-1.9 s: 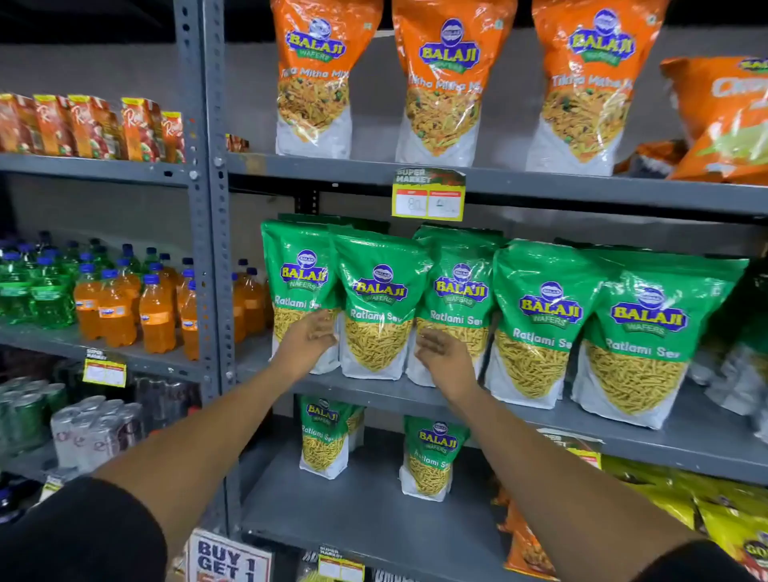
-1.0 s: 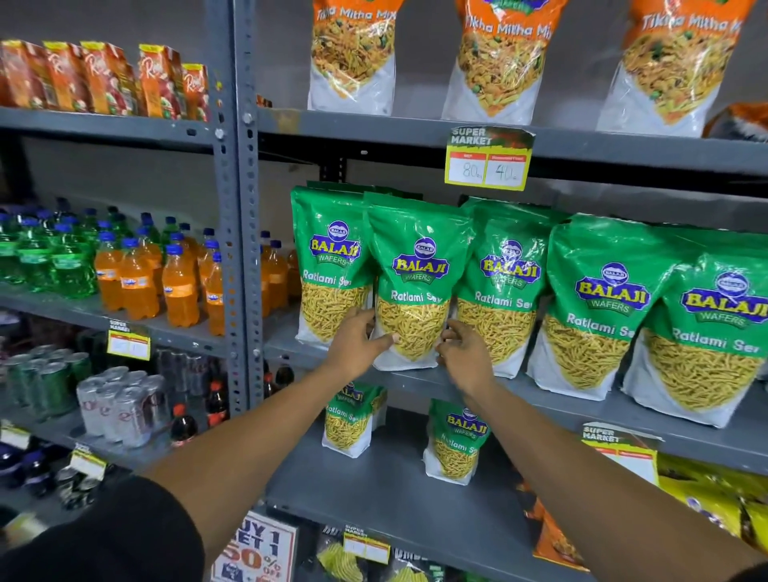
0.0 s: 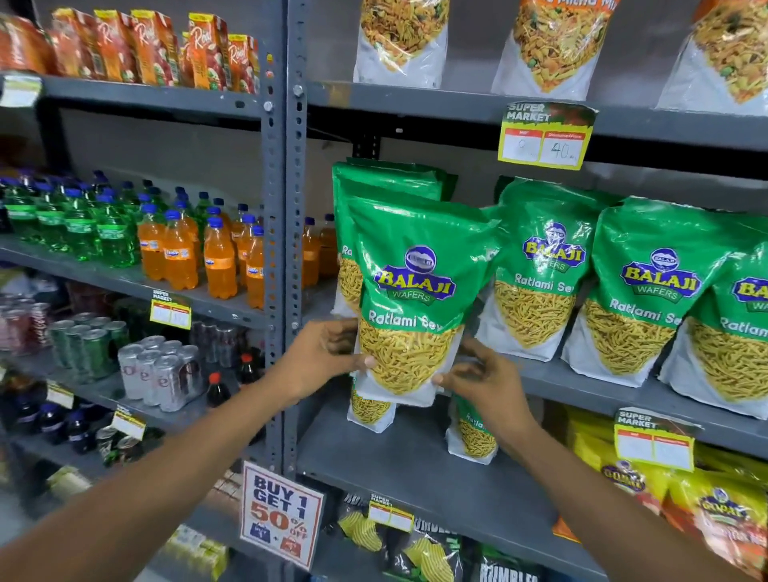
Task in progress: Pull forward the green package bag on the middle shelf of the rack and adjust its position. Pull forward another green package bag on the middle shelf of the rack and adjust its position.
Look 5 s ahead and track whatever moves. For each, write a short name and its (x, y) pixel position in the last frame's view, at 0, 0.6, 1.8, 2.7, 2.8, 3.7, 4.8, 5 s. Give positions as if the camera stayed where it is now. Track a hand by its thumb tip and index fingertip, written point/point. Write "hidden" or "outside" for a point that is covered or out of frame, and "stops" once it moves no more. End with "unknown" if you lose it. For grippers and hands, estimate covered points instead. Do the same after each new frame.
green Balaji Ratlami Sev bag: (410, 302) (356, 405) stops
left hand: (374, 365)/(378, 328) (326, 452)/(329, 422) (335, 444)/(337, 421) (340, 421)/(317, 394) (338, 416)/(312, 390) (500, 324)/(479, 280) (599, 354)/(595, 301) (589, 354)/(596, 317)
right hand: (434, 381)/(447, 341) (376, 466)/(388, 435) (368, 452)/(379, 429) (374, 426)/(395, 404) (374, 421)/(393, 397) (601, 340)/(612, 290) (659, 381)/(662, 349) (648, 377)/(660, 350)

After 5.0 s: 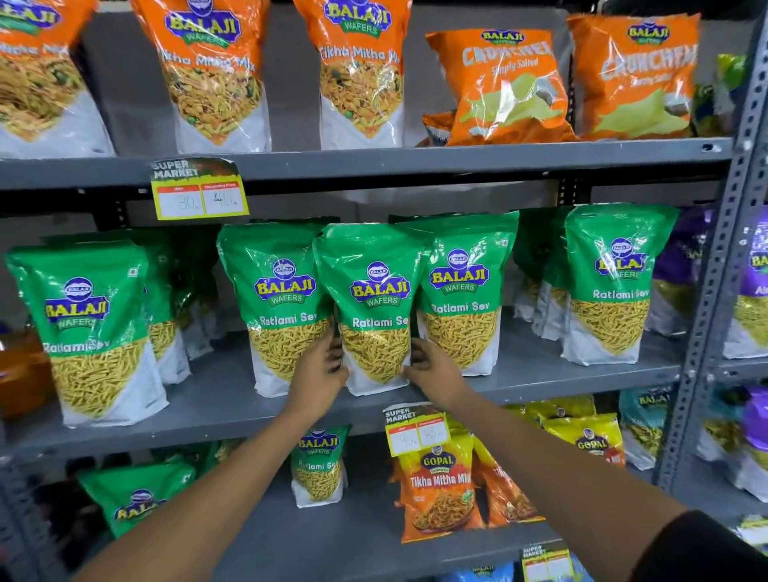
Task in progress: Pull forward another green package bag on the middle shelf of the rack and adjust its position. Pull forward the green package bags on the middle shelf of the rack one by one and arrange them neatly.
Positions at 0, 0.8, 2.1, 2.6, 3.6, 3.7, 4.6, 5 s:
green Balaji Ratlami Sev bag: (377, 307) (342, 333) (312, 487) (326, 489) (324, 490) (324, 490) (316, 497) (316, 497)
left hand: (344, 370)/(343, 334) (311, 418)/(294, 367) (275, 556)/(269, 515) (291, 549)/(286, 514) (290, 550)/(286, 513) (289, 547)/(282, 507) (131, 502)/(117, 457) (61, 418)/(10, 375)
right hand: (400, 372)/(410, 344) (367, 420)/(375, 384) (323, 551)/(338, 515) (340, 547)/(343, 523) (337, 546)/(344, 522) (337, 546)/(347, 519) (140, 495)/(185, 475) (114, 418)/(159, 380)

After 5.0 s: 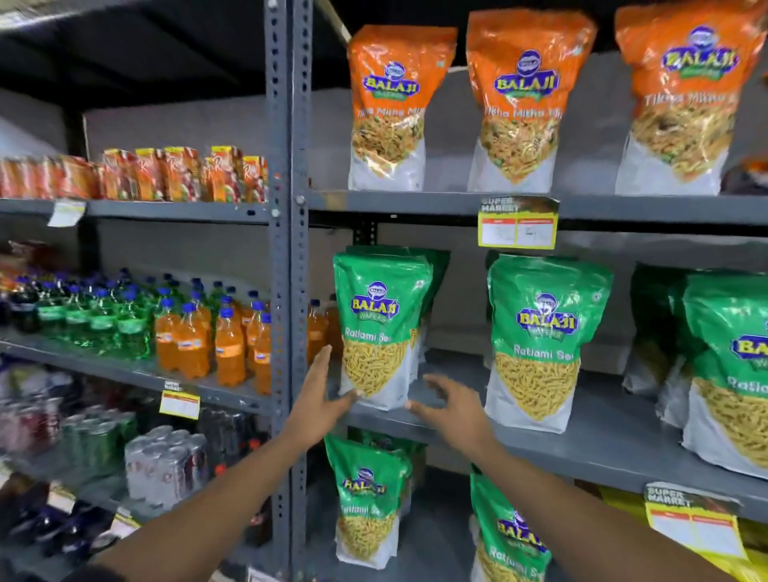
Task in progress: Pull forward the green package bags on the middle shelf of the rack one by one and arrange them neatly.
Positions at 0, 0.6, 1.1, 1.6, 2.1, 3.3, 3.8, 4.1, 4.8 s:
green Balaji Ratlami Sev bag: (542, 342) (542, 342) (542, 342) (542, 342) (542, 342) (529, 343) (525, 343) stops
left hand: (360, 392)/(329, 348) (348, 390)/(348, 365) (350, 392)/(348, 364) (376, 394)/(370, 376) (489, 404)/(474, 365) (502, 412)/(496, 377) (498, 411)/(486, 374) (520, 414)/(502, 388) (710, 439)/(671, 394)
right hand: (403, 405)/(423, 380) (392, 398)/(410, 374) (394, 398)/(410, 372) (440, 412)/(451, 386) (591, 398)/(587, 385) (567, 433)/(566, 399) (583, 431)/(587, 399) (619, 421)/(622, 390) outside

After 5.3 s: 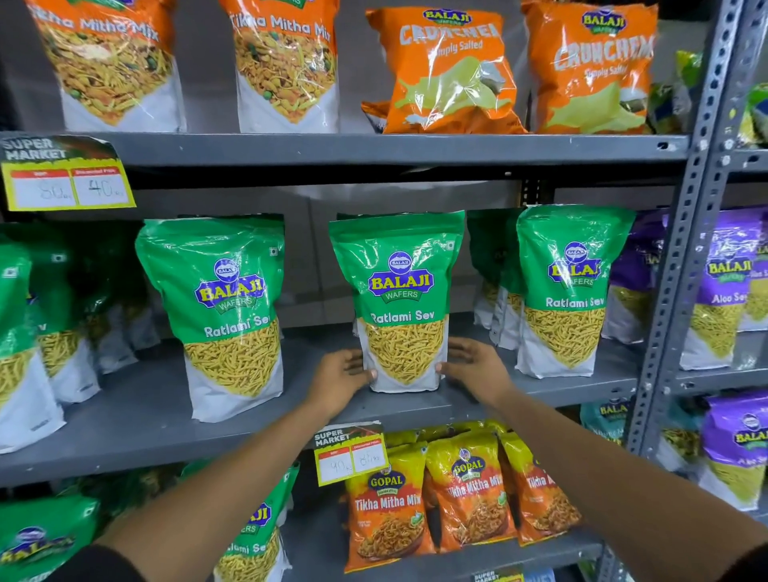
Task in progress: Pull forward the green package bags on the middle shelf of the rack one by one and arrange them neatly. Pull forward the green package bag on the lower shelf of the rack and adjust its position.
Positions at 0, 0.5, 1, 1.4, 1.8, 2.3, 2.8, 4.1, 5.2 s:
left hand: (375, 380)/(364, 359) (377, 383)/(365, 362) (448, 383)/(435, 354) (529, 358)/(500, 320) (537, 367)/(513, 336) (543, 365)/(522, 338) (539, 363)/(505, 330) (200, 392)/(172, 359) (168, 397)/(182, 376)
right hand: (435, 371)/(437, 346) (438, 369)/(437, 345) (523, 348)/(522, 333) (615, 346)/(614, 334) (603, 364)/(593, 339) (610, 364)/(591, 342) (622, 348)/(619, 336) (293, 369)/(300, 345) (234, 406)/(252, 379)

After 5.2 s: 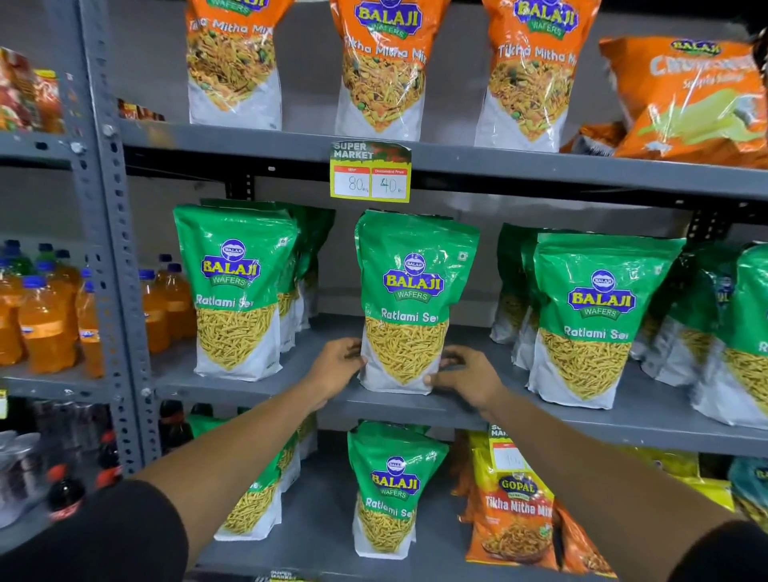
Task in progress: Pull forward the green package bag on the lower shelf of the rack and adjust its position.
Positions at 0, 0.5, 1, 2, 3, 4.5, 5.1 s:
green Balaji Ratlami Sev bag: (246, 492) (246, 492) (246, 492) (246, 492) (246, 492) (139, 512) (125, 515)
left hand: (362, 364)/(371, 348) (363, 364)/(372, 346) (331, 399)/(326, 392) (353, 547)/(358, 516) (309, 552)/(302, 514) (229, 535)/(227, 500) (222, 532)/(218, 507)
right hand: (424, 383)/(433, 362) (425, 383)/(433, 360) (440, 381)/(454, 366) (396, 555)/(405, 527) outside/(402, 574) (268, 524)/(286, 498) (261, 528)/(282, 495)

